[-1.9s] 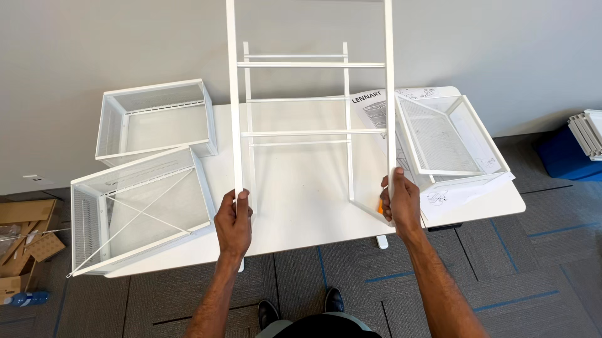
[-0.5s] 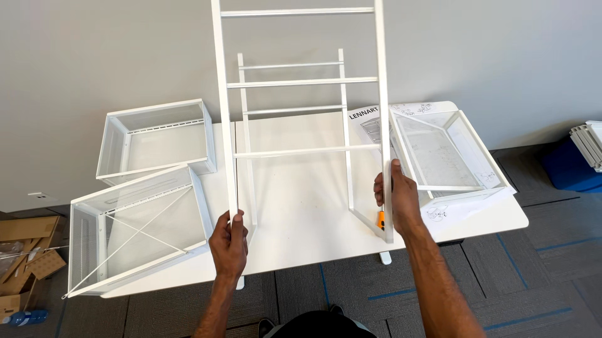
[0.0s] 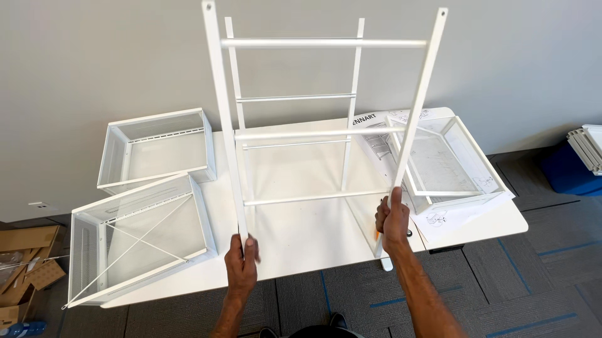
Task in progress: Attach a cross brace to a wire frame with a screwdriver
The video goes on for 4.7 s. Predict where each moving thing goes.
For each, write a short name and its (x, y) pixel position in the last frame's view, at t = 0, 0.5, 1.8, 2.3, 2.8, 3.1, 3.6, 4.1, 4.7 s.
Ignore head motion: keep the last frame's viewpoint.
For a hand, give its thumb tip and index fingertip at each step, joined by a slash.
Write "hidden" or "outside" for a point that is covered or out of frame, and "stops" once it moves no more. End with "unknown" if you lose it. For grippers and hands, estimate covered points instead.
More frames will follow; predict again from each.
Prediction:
white metal frame: (309, 136) (304, 140) (314, 159) (315, 157) (315, 159) (317, 156) (315, 154) (307, 149) (301, 134)
left hand: (251, 240)/(254, 249) (229, 205)/(238, 211) (221, 194)/(237, 197) (223, 191)/(244, 193) (280, 228)/(276, 224) (361, 236)/(350, 220) (378, 225)/(371, 208) (360, 231)/(360, 225) (259, 223)/(266, 213)
right hand: (398, 187)/(392, 214) (394, 199)/(382, 220) (361, 226)/(356, 225) (354, 234)/(350, 228) (361, 239)/(352, 220) (386, 185)/(383, 174) (368, 135)/(376, 115) (382, 132)/(381, 127) (374, 168)/(380, 167)

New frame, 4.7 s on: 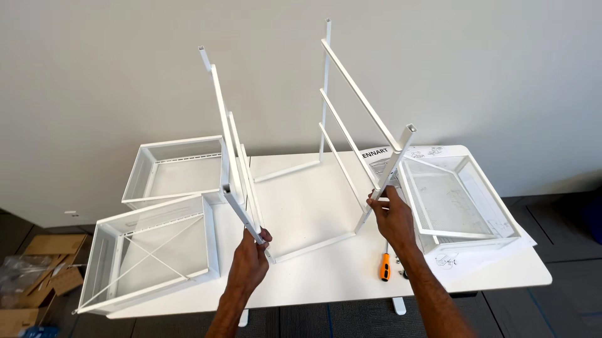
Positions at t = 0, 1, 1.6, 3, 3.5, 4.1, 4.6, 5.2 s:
white metal frame: (303, 164) (301, 172) (304, 175) (307, 164) (308, 173) (304, 181) (303, 206) (304, 210)
left hand: (258, 246)/(265, 236) (250, 238)/(252, 232) (252, 249)/(245, 227) (243, 246)/(251, 236) (249, 251)/(255, 243) (244, 241)/(251, 228) (248, 231)/(255, 219) (252, 225)/(260, 216)
right hand: (372, 200)/(378, 199) (357, 223)/(365, 219) (360, 236)/(373, 219) (367, 240)/(364, 236) (375, 245)/(369, 241) (385, 236)/(376, 223) (380, 218)/(369, 209) (375, 214)/(363, 208)

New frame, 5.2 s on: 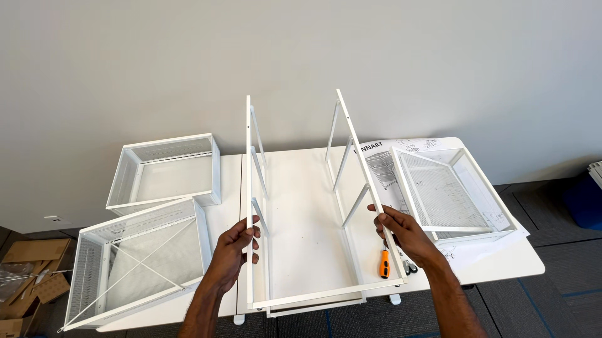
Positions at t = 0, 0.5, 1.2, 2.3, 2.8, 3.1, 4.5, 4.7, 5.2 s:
white X-shaped cross brace: (141, 262) (141, 262) (141, 262) (141, 262) (141, 262) (146, 263) (290, 217) (303, 183) (303, 168)
left hand: (254, 231)/(261, 220) (253, 223)/(260, 212) (278, 325)/(279, 322) (278, 331)/(282, 326) (147, 261)/(136, 257) (149, 263)/(148, 258) (285, 228)/(291, 208) (302, 186)/(304, 172) (303, 172)/(306, 164)
right hand: (381, 216)/(367, 208) (376, 206)/(364, 200) (441, 300)/(428, 301) (371, 314)/(363, 318) outside outside (351, 263)/(342, 250) (352, 215)/(348, 210) (344, 202)/(344, 199)

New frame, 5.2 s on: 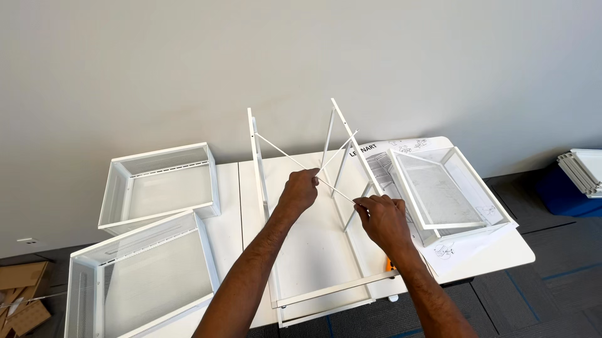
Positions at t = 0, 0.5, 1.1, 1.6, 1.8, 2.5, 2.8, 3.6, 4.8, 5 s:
orange-handled screwdriver: (388, 264) (388, 264) (388, 264) (388, 264) (393, 257) (453, 289) (468, 301) (446, 302) outside outside
small metal screw: hidden hidden hidden hidden hidden hidden hidden (397, 291) outside (374, 321)
left hand: (313, 180)/(315, 171) (316, 175)/(316, 168) (342, 198)/(326, 172) (392, 272)/(384, 264) (392, 274)/(381, 270) (391, 276)/(389, 274) (403, 275)/(398, 266) (395, 294)/(395, 288) outside outside
right hand: (359, 208)/(358, 205) (364, 199)/(359, 195) (434, 194)/(432, 181) (416, 282)/(413, 280) (406, 278)/(401, 276) (451, 298)/(437, 293) (465, 311)/(458, 309) (445, 313)/(435, 303) outside outside

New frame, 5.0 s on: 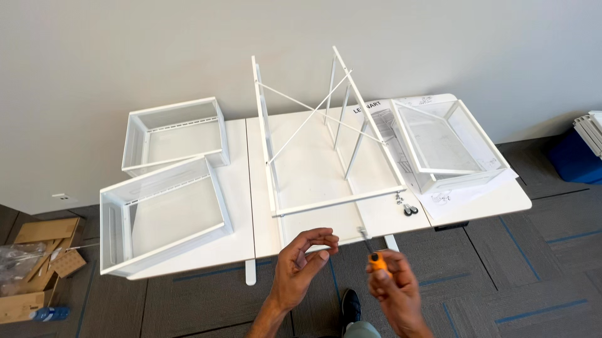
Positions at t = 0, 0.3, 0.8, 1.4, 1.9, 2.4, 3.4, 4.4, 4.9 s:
white X-shaped cross brace: (314, 110) (314, 110) (308, 115) (308, 118) (308, 118) (307, 119) (307, 119) (302, 125) (300, 128)
orange-handled screwdriver: (374, 257) (434, 190) (433, 118) (428, 86) (388, 34) (364, 33) (359, 34) (359, 30) (361, 29)
small metal screw: (362, 231) (405, 161) (400, 105) (389, 79) (359, 52) (350, 56) (348, 58) (351, 55) (352, 54)
left hand: (327, 252)/(330, 228) (346, 182)/(350, 171) (328, 102)/(324, 91) (325, 98)/(323, 97) (321, 98)/(322, 98) (320, 100)/(322, 99) (319, 100)/(321, 100) (323, 103)/(318, 107) (343, 81)/(337, 74)
right hand: (376, 273)/(374, 259) (439, 204)/(440, 194) (438, 135)/(440, 126) (448, 91)/(439, 89) (395, 20)/(395, 31) (358, 22)/(370, 32) (351, 25)/(363, 33) (345, 23)/(364, 32) (355, 18)/(359, 25)

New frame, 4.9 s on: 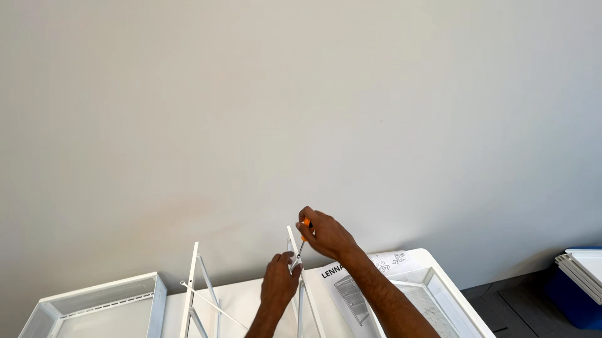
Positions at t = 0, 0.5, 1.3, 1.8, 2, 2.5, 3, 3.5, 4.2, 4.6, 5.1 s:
white X-shaped cross brace: (246, 328) (247, 327) (233, 319) (246, 328) stops
left hand: (298, 266)/(292, 255) (290, 267)/(295, 265) (290, 267)/(296, 265) (289, 269)/(295, 273) stops
right hand: (299, 221)/(305, 225) (290, 226)/(306, 225) (303, 213)/(297, 221) (297, 219)/(305, 220) (308, 218)/(299, 218) (292, 223)/(297, 219) (294, 223)/(298, 222) (290, 229)/(289, 223) (300, 213)/(295, 209) (295, 217)/(302, 216) (299, 214)/(299, 212)

